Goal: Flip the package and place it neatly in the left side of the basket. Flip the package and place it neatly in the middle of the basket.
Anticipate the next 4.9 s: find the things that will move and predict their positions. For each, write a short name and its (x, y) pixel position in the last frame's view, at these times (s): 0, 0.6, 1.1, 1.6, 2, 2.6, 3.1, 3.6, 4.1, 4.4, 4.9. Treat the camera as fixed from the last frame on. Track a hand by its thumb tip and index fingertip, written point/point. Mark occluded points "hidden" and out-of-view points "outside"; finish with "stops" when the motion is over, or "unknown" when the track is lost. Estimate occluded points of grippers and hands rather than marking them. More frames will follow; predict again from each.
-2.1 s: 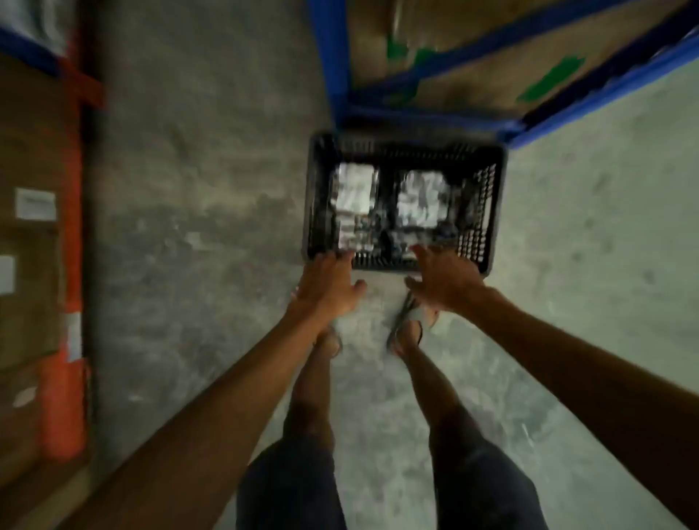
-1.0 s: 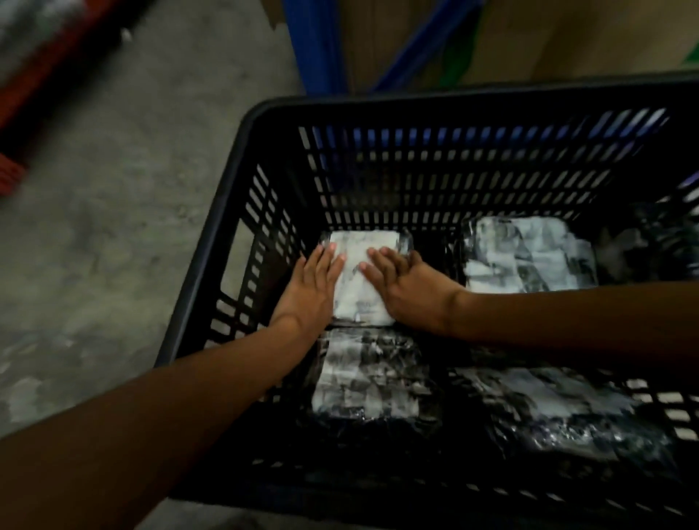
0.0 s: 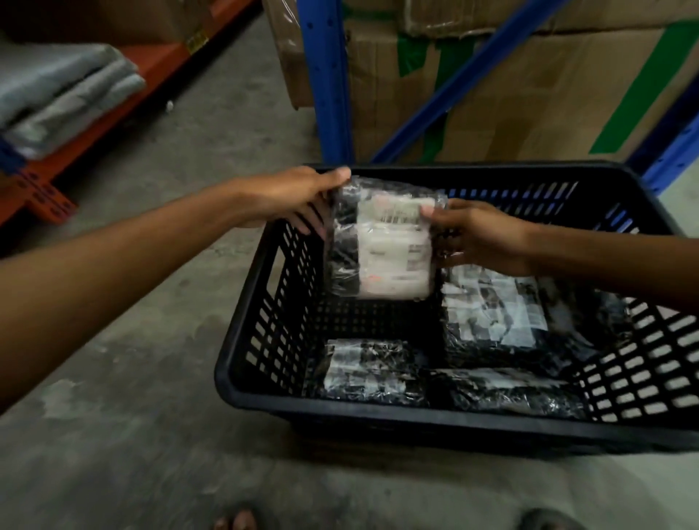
small black plastic-wrapped package with white label: (384, 240) (366, 282) (362, 293) (359, 295) (359, 295) hidden hidden hidden hidden hidden hidden
black plastic-wrapped package with QR label: (369, 373) (369, 373) (369, 373) (372, 371) (371, 346) (392, 285) (358, 278) (362, 271) stops
large black plastic-wrapped package with white label: (494, 308) (494, 308) (494, 308) (494, 308) (494, 308) (494, 308) (494, 308) (494, 308) (484, 296) (485, 290) (453, 282)
left hand: (354, 170)/(345, 210) (343, 292)/(338, 275) (333, 306)/(337, 295) (347, 381)/(349, 382) (348, 323)/(337, 316) (377, 282)/(365, 279) (341, 295)/(340, 284) (423, 304)/(388, 245) (452, 323)/(475, 266) (475, 325)/(484, 264) (424, 205)/(424, 246)
right hand: (419, 213)/(415, 222) (384, 287)/(391, 276) (381, 306)/(387, 286) (396, 402)/(377, 361) (403, 376)/(390, 304) (407, 264)/(402, 272) (363, 281)/(377, 260) (455, 269)/(457, 219) (517, 326)/(502, 277) (526, 331)/(497, 262) (483, 241)/(463, 253)

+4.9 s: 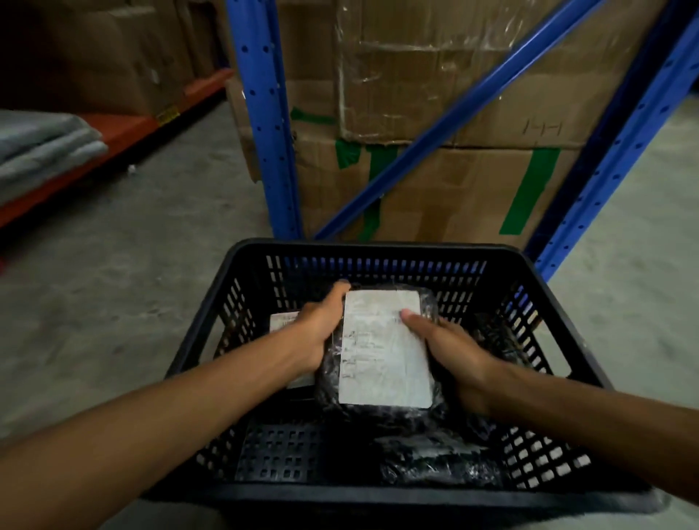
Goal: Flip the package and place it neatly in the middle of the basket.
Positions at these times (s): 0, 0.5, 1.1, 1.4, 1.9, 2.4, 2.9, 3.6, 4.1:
large black plastic-wrapped package with white label: (382, 350) (293, 335) stops
black plastic-wrapped package with smudged label: hidden (408, 377) (408, 377) (408, 377) (401, 366) (408, 358) (432, 303) (419, 365) (397, 366)
left hand: (354, 280)/(358, 315) (278, 310)/(253, 299) (281, 312)/(258, 288) (377, 358)/(387, 316) (378, 386)/(377, 345) (394, 377)/(385, 338) (359, 258)/(377, 256) (391, 351)/(383, 343) (376, 356)/(357, 339)
right hand: (402, 314)/(389, 324) (312, 302)/(329, 301) (328, 299)/(325, 307) (437, 375)/(416, 334) (435, 387)/(428, 341) (454, 379)/(422, 335) (466, 218)/(447, 243) (439, 330)/(444, 346) (404, 347)/(438, 345)

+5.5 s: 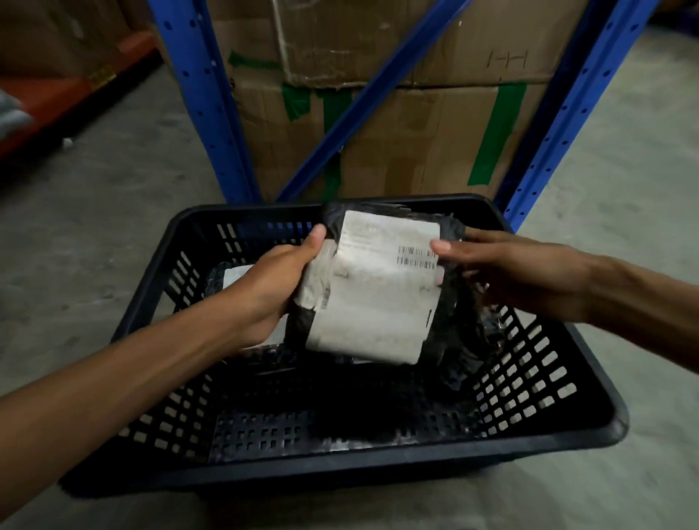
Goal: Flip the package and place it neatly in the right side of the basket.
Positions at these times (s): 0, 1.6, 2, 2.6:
black plastic-wrapped package with overlapping white labels: (377, 286) (365, 314) stops
black plastic-wrapped package with barcode label: (475, 339) (454, 322) (457, 319) (429, 258)
right hand: (430, 254)/(419, 239) (494, 361)/(436, 320) (472, 328)/(454, 325) (459, 163)/(432, 178)

